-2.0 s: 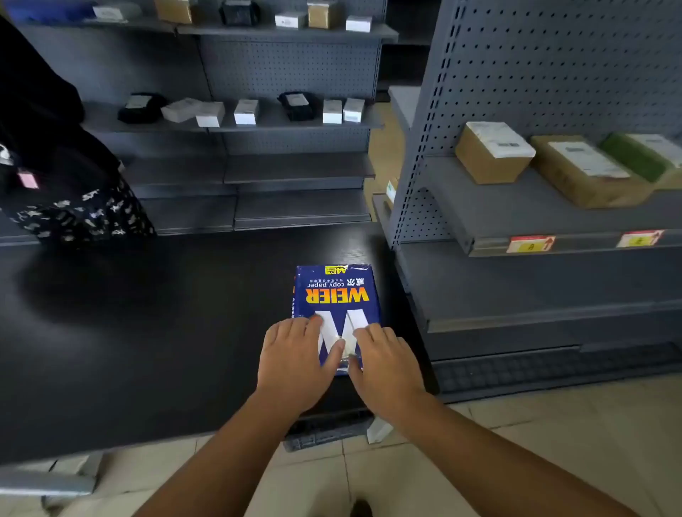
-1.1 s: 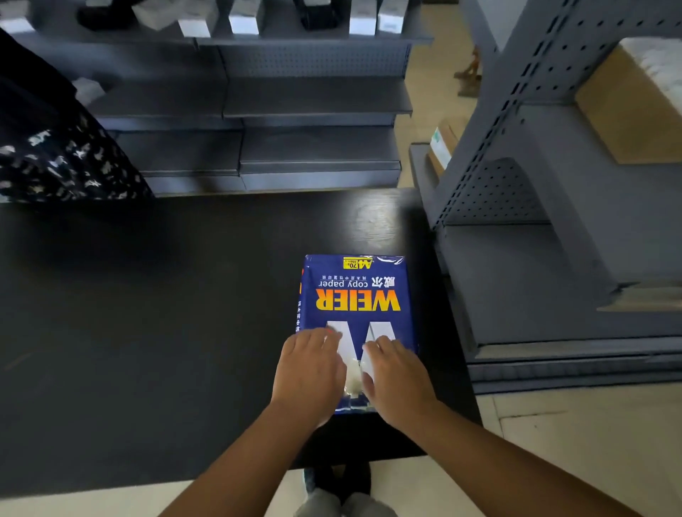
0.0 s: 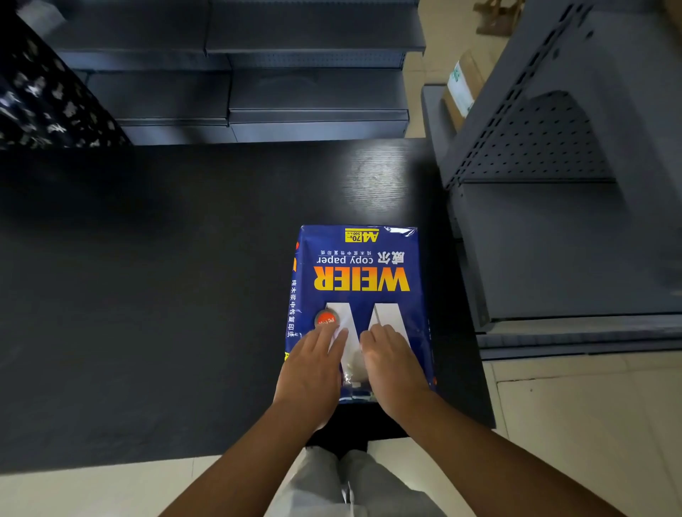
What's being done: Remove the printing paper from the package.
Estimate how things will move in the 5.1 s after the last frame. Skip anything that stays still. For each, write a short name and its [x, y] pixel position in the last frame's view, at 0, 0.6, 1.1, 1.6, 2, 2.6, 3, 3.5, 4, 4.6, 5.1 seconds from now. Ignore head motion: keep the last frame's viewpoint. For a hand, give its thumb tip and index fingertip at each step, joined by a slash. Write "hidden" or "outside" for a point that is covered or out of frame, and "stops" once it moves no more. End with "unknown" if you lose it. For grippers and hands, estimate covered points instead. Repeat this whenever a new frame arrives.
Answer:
blue WEIER copy paper package: [360, 309] [362, 311] [363, 315] [363, 316] [362, 318] [362, 317] [363, 318] [363, 318] [364, 318] [363, 331] [363, 331]
left hand: [346, 368]/[346, 321] [351, 371]/[350, 324] [352, 359]/[348, 326] [367, 409]/[353, 356] [370, 431]/[357, 368] [366, 419]/[357, 366] [345, 428]/[352, 388] [341, 421]/[342, 407] [340, 413]/[341, 402] [342, 415]/[341, 412] [344, 424]/[345, 414]
right hand: [372, 380]/[371, 357] [382, 421]/[384, 399] [398, 506]/[391, 484] [389, 509]/[386, 485] [396, 493]/[389, 483] [397, 503]/[396, 483] [395, 512]/outside [386, 455]/[382, 433] [372, 441]/[374, 430] outside/[377, 484] [422, 444]/[429, 420]

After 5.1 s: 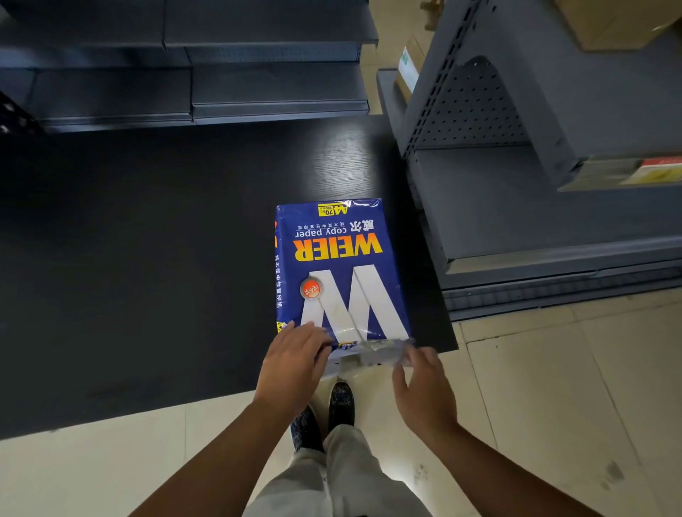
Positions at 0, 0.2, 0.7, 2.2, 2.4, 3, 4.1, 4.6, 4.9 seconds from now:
stack of white printing paper: hidden hidden hidden hidden hidden hidden [336, 366] [343, 374] [336, 388]
left hand: [329, 349]/[329, 343] [324, 365]/[317, 336] [316, 372]/[304, 336] [302, 365]/[289, 330] [302, 365]/[289, 330] [297, 361]/[287, 332] [300, 379]/[274, 345] [283, 386]/[271, 365] [284, 399]/[277, 383]
right hand: [397, 362]/[402, 344] [390, 354]/[401, 343] [378, 347]/[391, 345] [365, 343]/[392, 332] [369, 344]/[391, 334] [373, 342]/[376, 336] [375, 356]/[374, 343] [389, 368]/[390, 354] [381, 398]/[381, 391]

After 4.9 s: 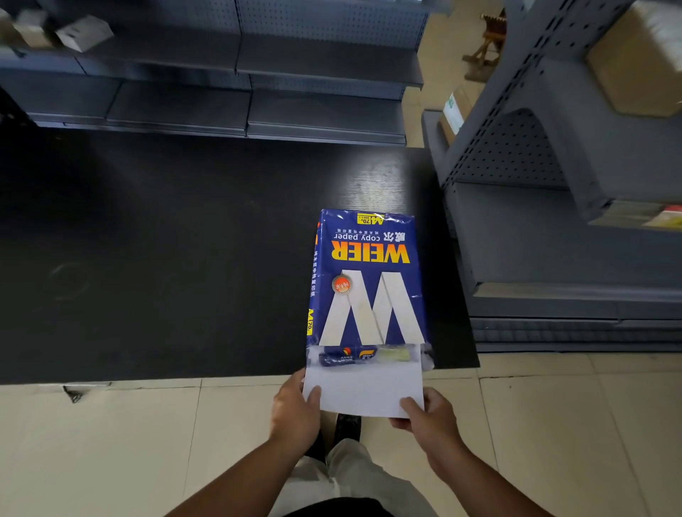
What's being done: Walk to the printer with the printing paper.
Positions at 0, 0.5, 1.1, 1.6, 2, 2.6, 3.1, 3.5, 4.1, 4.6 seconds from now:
stack of white printing paper: [364, 384] [369, 407] [399, 485] outside outside outside outside outside outside outside
left hand: [316, 386]/[310, 371] [324, 389]/[317, 382] [348, 512]/[325, 469] outside outside outside outside outside outside unknown
right hand: [406, 399]/[405, 393] [414, 408]/[410, 402] [462, 511]/[454, 458] outside outside outside outside outside outside outside

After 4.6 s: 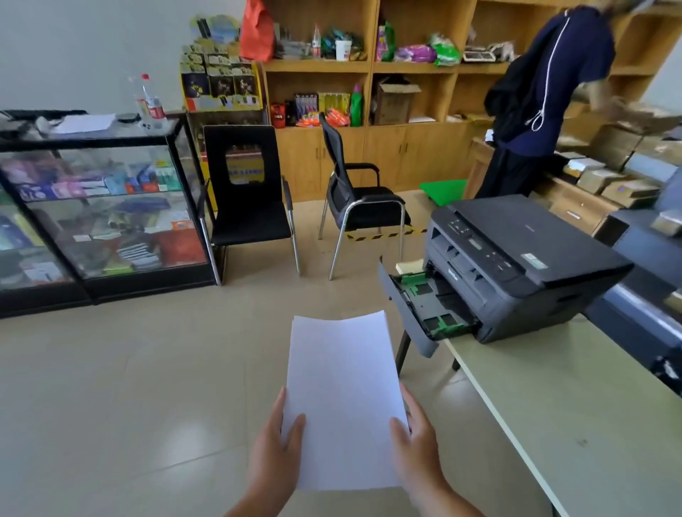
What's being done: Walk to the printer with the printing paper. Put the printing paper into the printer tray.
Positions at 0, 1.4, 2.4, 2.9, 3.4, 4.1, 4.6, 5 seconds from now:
stack of white printing paper: [344, 401] [393, 277] [414, 271] [425, 272] [431, 276] stops
left hand: [302, 418]/[289, 386] [379, 274]/[385, 268] [399, 270]/[407, 267] [415, 270]/[419, 266] [407, 273]/[411, 274] [413, 266]/[417, 268] stops
right hand: [399, 429]/[394, 383] [402, 323]/[417, 316] [422, 314]/[439, 308] [437, 314]/[453, 312] [448, 314]/[460, 315] [432, 313]/[458, 328] [431, 323]/[446, 331] [445, 328]/[440, 328]

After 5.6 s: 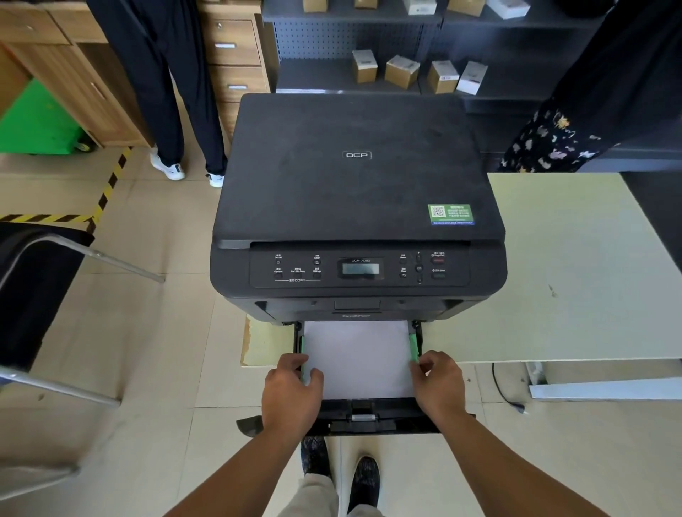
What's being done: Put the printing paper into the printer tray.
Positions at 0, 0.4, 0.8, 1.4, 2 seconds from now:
black printer paper tray with green guides: [359, 388] [359, 388] [359, 390] [358, 366] [354, 326]
left hand: [315, 369]/[304, 356] [321, 385]/[319, 368] [366, 464]/[354, 476] [349, 447]/[350, 428] [334, 386]/[330, 346]
right hand: [415, 362]/[417, 369] [416, 366]/[422, 361] [385, 435]/[406, 458] [397, 429]/[390, 417] [380, 359]/[380, 323]

